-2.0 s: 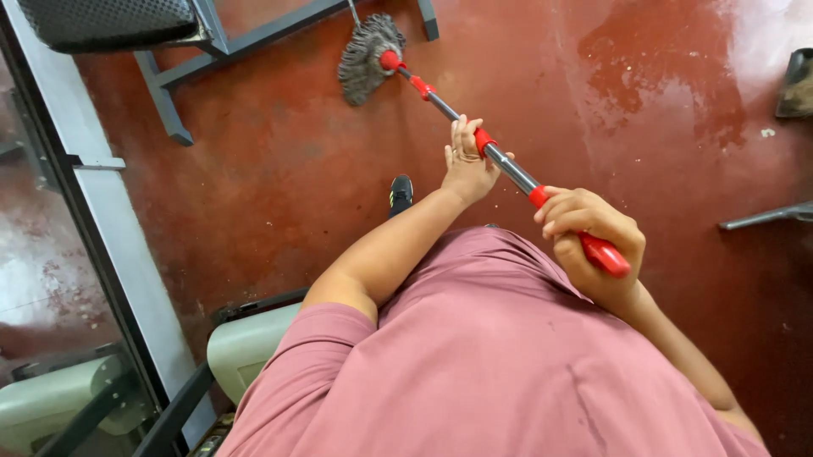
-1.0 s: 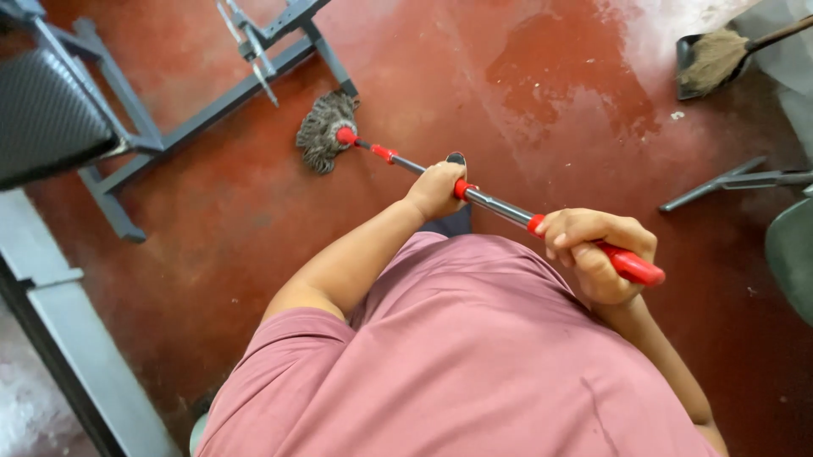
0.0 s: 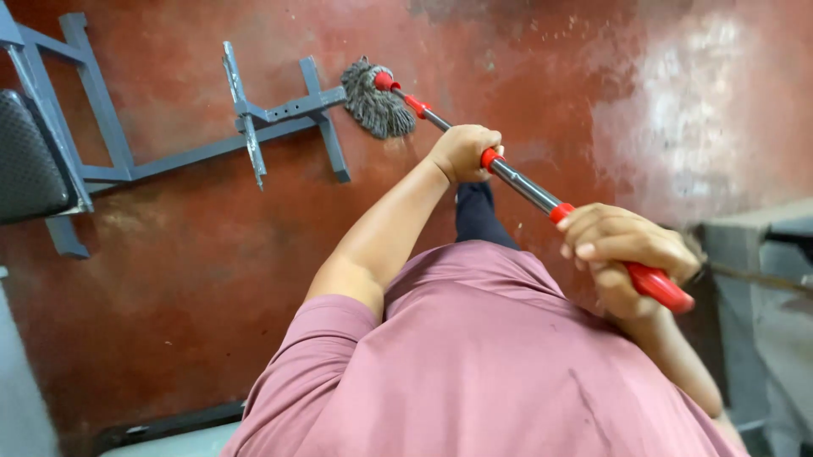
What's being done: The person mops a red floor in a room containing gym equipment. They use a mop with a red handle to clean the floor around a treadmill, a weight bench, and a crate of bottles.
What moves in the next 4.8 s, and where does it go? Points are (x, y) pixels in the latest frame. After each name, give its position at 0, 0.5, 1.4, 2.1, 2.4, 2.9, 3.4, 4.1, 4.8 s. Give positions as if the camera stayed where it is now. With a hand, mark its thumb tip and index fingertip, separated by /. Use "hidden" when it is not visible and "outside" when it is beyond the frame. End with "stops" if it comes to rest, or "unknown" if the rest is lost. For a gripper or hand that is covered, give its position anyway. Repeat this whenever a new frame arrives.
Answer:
string mop with red and chrome handle: (490, 159) outside outside outside outside outside outside outside outside
left hand: (495, 155)/(491, 153) (454, 12)/outside outside outside outside outside outside outside outside
right hand: (595, 263)/(589, 256) outside outside outside outside outside outside outside outside

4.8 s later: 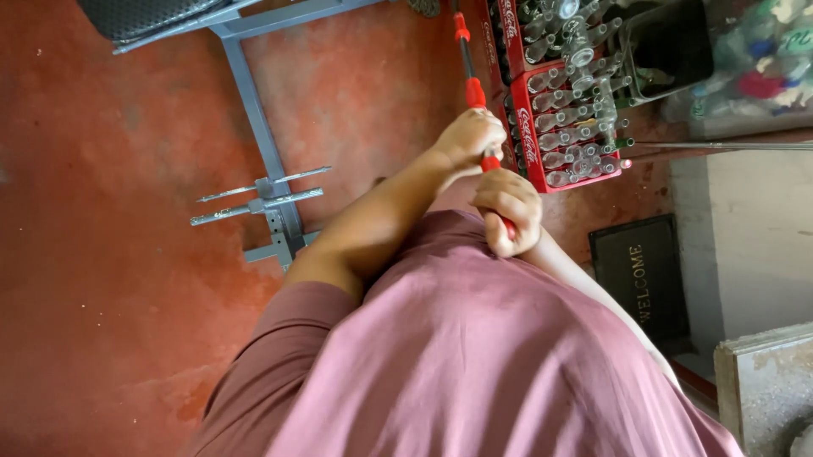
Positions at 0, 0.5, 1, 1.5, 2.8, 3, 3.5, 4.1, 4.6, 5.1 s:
string mop with red and chrome handle: (475, 94) (473, 83) (468, 71) (505, 129) (369, 151) (350, 134) (347, 125) (496, 142) (564, 155) (502, 189)
left hand: (505, 150)/(490, 152) (503, 152)/(490, 149) (493, 133)/(485, 127) (549, 222)/(547, 173) (447, 219)/(421, 179) (424, 203)/(404, 170) (419, 159)/(399, 155) (532, 129)/(529, 155) (610, 209)/(591, 179) (562, 250)/(546, 210)
right hand: (485, 215)/(468, 202) (487, 207)/(469, 193) (482, 179)/(465, 169) (594, 276)/(558, 238) (470, 246)/(450, 258) (438, 226)/(423, 234) (432, 198)/(423, 211) (589, 216)/(573, 228) (651, 238)/(630, 238) (599, 286)/(586, 278)

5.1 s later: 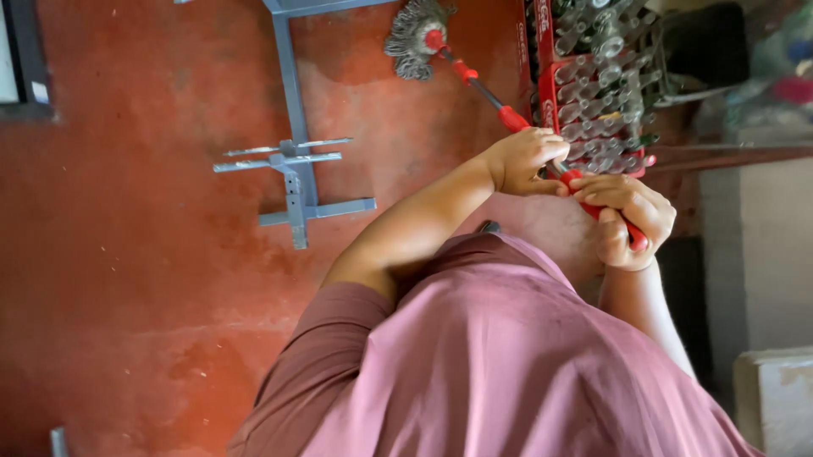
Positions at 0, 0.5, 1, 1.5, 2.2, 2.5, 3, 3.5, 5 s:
string mop with red and chrome handle: (513, 119) (402, 118) (385, 144) (410, 124) (398, 165) (395, 160) (383, 188) (336, 151) (637, 174)
left hand: (568, 198)/(556, 162) (457, 195)/(448, 159) (441, 221)/(436, 179) (458, 191)/(449, 151) (470, 236)/(451, 195) (467, 223)/(451, 189) (458, 261)/(447, 218) (392, 201)/(387, 176) (693, 239)/(659, 202)
right hand: (599, 207)/(588, 203) (476, 199)/(468, 199) (448, 239)/(434, 240) (473, 202)/(466, 193) (491, 241)/(488, 249) (495, 221)/(488, 237) (466, 286)/(451, 291) (376, 237)/(370, 241) (764, 287)/(755, 277)

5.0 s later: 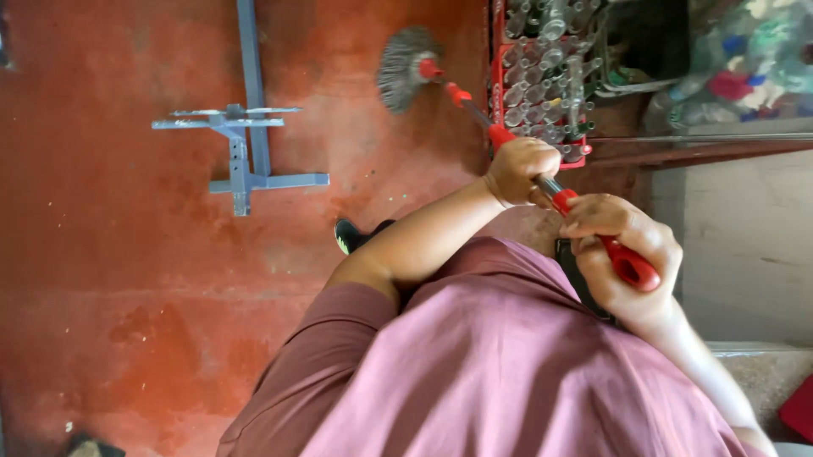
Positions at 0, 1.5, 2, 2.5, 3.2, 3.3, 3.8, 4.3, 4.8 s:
string mop with red and chrome handle: (500, 136) (296, 166) (348, 161) (402, 149) (409, 151) (407, 150) (424, 150) (404, 164) (434, 149)
left hand: (562, 210)/(543, 175) (394, 213)/(372, 195) (433, 195)/(409, 180) (487, 177)/(457, 159) (486, 189)/(461, 174) (480, 189)/(456, 171) (522, 165)/(488, 150) (486, 185)/(458, 177) (520, 158)/(492, 155)
right hand: (586, 247)/(571, 233) (425, 227)/(427, 255) (455, 215)/(451, 226) (553, 151)/(534, 182) (546, 191)/(535, 182) (559, 166)/(546, 187) (669, 85)/(647, 114) (608, 125)/(592, 150) (686, 88)/(677, 106)

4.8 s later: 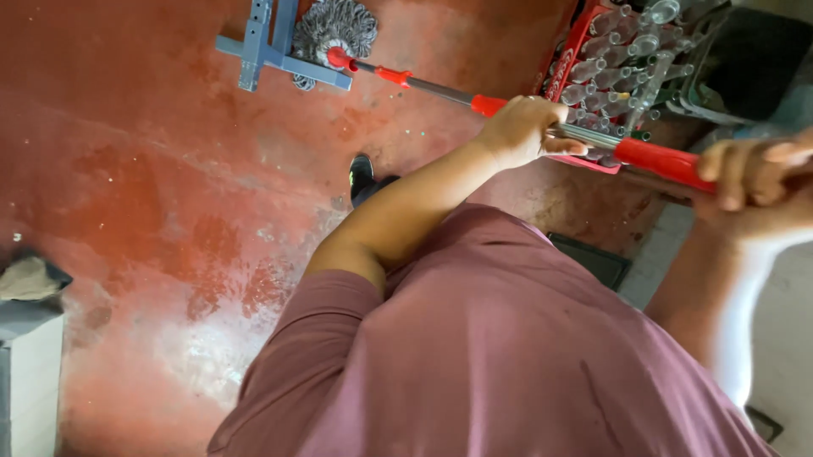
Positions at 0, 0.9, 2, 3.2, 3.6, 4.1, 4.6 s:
string mop with red and chrome handle: (490, 107) (505, 117) (487, 93) (507, 119) (519, 129) (418, 156) (337, 138)
left hand: (574, 152)/(544, 136) (570, 112)/(547, 140) (549, 102)/(529, 139) (551, 143)/(539, 165) (558, 150)/(542, 168) (460, 185)/(452, 196) (388, 147)/(388, 158)
right hand: (800, 154)/(779, 169) (806, 236)/(808, 253) unknown

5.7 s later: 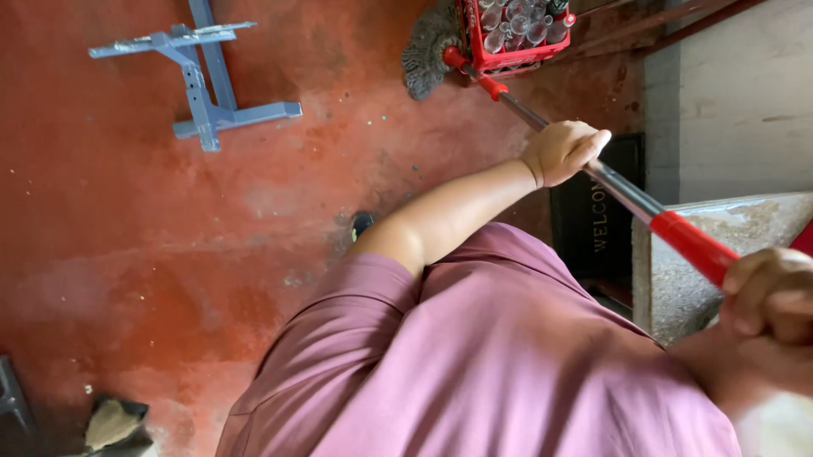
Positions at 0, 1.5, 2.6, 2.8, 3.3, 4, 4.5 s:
string mop with red and chrome handle: (556, 137) (337, 147) (481, 187) (493, 179) (396, 209) (441, 163) (461, 37)
left hand: (601, 138)/(588, 161) (395, 135)/(401, 145) (517, 193)/(514, 209) (535, 183)/(531, 199) (440, 216)/(439, 232) (485, 162)/(484, 182) (457, 57)/(449, 41)
right hand: (785, 303)/(781, 309) (461, 276)/(452, 278) (654, 402)/(652, 421) (628, 402)/(631, 384) (604, 432)/outside (688, 324)/(670, 353) (468, 147)/(461, 160)

